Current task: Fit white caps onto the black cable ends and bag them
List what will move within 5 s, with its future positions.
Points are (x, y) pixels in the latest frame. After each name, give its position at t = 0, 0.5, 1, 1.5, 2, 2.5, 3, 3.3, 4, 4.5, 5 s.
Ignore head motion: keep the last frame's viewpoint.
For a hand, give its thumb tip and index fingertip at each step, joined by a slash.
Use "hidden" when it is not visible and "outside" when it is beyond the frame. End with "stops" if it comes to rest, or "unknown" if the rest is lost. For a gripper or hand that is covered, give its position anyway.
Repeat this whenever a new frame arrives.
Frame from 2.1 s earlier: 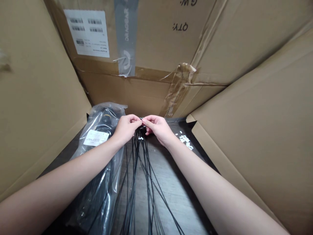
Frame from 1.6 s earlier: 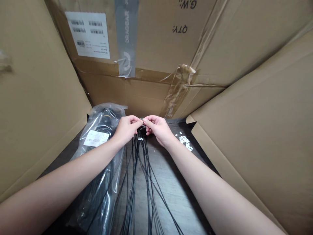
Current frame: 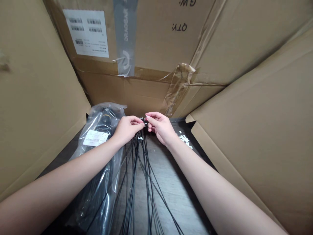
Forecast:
thin black cable: (128, 166) (128, 166) (128, 166) (128, 165) (129, 165) (131, 166) (131, 164) (160, 158) stops
left hand: (145, 125)/(144, 125) (144, 126)/(141, 126) (145, 127)/(142, 124) (144, 126)/(146, 121) (145, 125)/(145, 122) (144, 121)/(143, 120) (143, 120)/(145, 118) (144, 122)/(146, 121) (141, 122)/(144, 122) stops
right hand: (146, 117)/(147, 114) (142, 120)/(144, 118) (143, 119)/(145, 116) (144, 116)/(145, 117) (144, 117)/(144, 117) (141, 119)/(141, 122) (140, 121)/(143, 125) stops

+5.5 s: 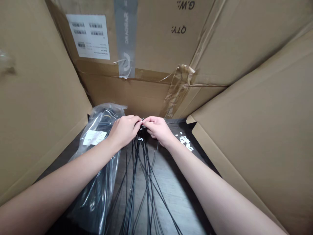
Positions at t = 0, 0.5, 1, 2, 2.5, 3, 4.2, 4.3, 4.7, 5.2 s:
thin black cable: (155, 160) (155, 160) (154, 160) (152, 162) (147, 170) (147, 170) (149, 174) stops
small white cap: (143, 121) (144, 122) (143, 122) (141, 118) (143, 113) (145, 116) hidden hidden hidden hidden
left hand: (141, 122)/(143, 123) (142, 124)/(143, 124) (142, 124)/(142, 125) (139, 118)/(140, 114) (121, 89)/(126, 85) outside outside outside outside outside

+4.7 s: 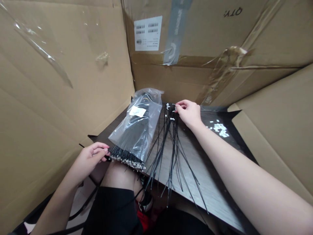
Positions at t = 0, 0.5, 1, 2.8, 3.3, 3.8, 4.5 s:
right hand: (177, 106)/(175, 107) (178, 106)/(175, 107) (173, 103)/(174, 107) (118, 149)/(115, 147) (117, 151)/(116, 148) (122, 140)/(126, 133) (204, 122)/(209, 121)

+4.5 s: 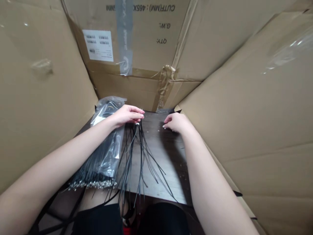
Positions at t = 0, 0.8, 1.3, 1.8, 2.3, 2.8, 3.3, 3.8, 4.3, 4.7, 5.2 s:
thin black cable: (131, 153) (124, 151) (123, 150) (124, 150) (131, 151) (130, 148) stops
small white cap: hidden (143, 117) (139, 113) (140, 114) (138, 115) (137, 113) (136, 114) (138, 113) stops
left hand: (146, 118)/(144, 115) (143, 119)/(142, 118) (143, 118)/(138, 117) (140, 117)/(138, 117) (136, 113)/(135, 115) (134, 113)/(135, 110) (134, 113)/(136, 111) (136, 114)/(137, 114) (139, 115)/(138, 114) (143, 121)/(141, 119) (142, 119)/(139, 118)
right hand: (162, 125)/(164, 124) (141, 117)/(144, 117) (139, 114)/(141, 114) (139, 114)/(142, 115) (140, 114)/(142, 114) (140, 115)/(143, 115) (137, 116)/(137, 115) (134, 113)/(137, 118) (137, 112)/(141, 116) (138, 112)/(140, 116) (139, 115)/(138, 112)

